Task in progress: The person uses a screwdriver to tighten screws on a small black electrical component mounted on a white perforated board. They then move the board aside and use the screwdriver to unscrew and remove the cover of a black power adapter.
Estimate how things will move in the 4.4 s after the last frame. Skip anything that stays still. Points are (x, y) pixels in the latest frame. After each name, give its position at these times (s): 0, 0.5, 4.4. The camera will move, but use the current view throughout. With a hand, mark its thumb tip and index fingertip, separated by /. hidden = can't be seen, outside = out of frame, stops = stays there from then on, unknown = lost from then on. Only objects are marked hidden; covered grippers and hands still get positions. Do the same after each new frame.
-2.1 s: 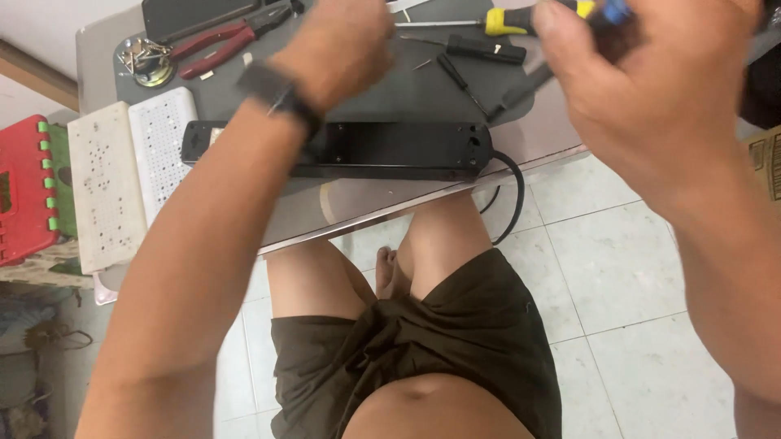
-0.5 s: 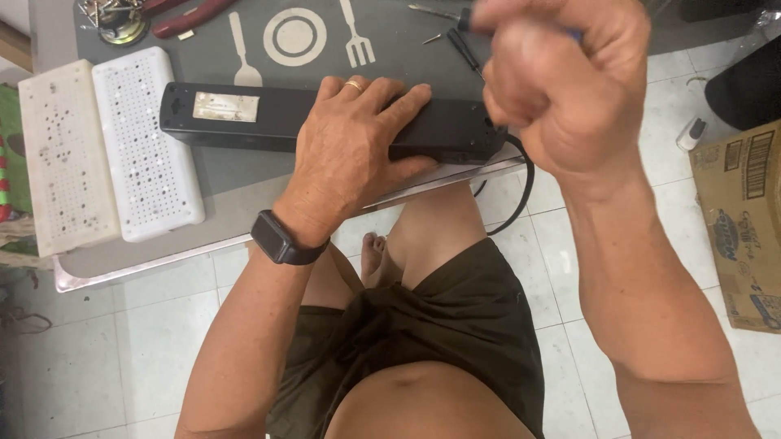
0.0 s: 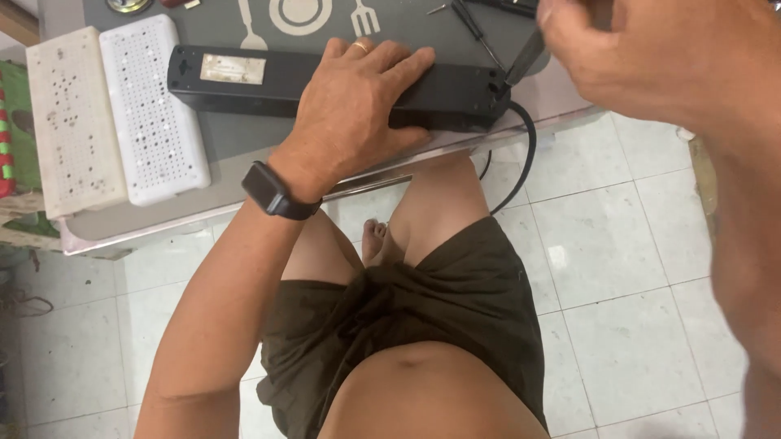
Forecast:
blue and black screwdriver: (528, 22) (514, 52) (550, 12)
left hand: (425, 135)/(428, 53) (457, 115)/(423, 43) (461, 130)/(439, 51)

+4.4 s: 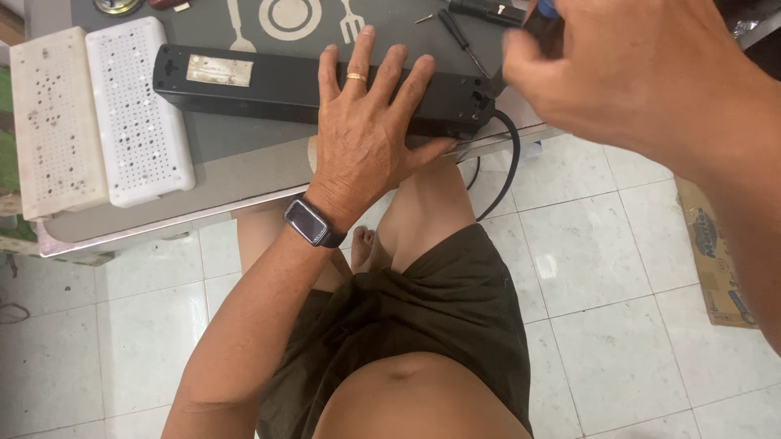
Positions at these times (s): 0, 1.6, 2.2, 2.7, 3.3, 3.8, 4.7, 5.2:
blue and black screwdriver: (533, 27) (542, 26) (542, 21) (549, 19) (545, 28) (550, 17) (546, 30) (543, 32)
left hand: (449, 140)/(427, 62) (450, 143)/(447, 87) (468, 139)/(456, 85) (488, 141)/(472, 91) (469, 142)/(463, 92) stops
right hand: (541, 39)/(562, 34) (543, 36)/(539, 24) (550, 35)/(536, 29) (559, 10)/(565, 22) (542, 34)/(541, 28) (555, 28)/(548, 23) (543, 40)/(545, 35) (537, 43)/(539, 39)

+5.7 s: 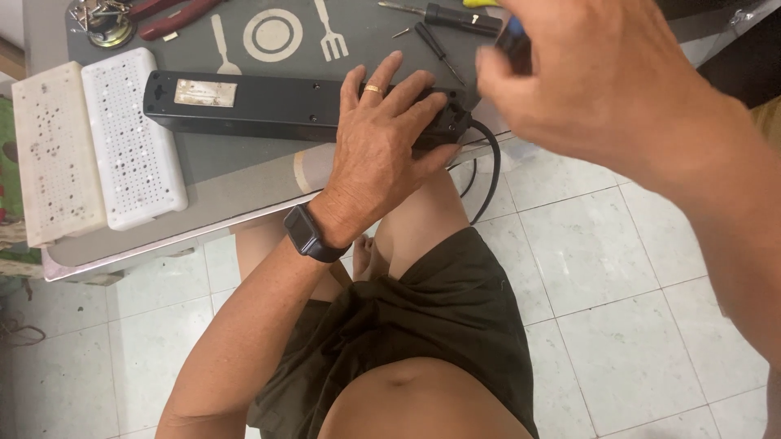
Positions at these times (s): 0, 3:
black power strip: (306, 106) (353, 121)
blue and black screwdriver: (505, 46) (550, 37)
left hand: (452, 146)/(439, 104) (342, 156)/(318, 83)
right hand: (509, 58)/(509, 44) (589, 31)/(553, 12)

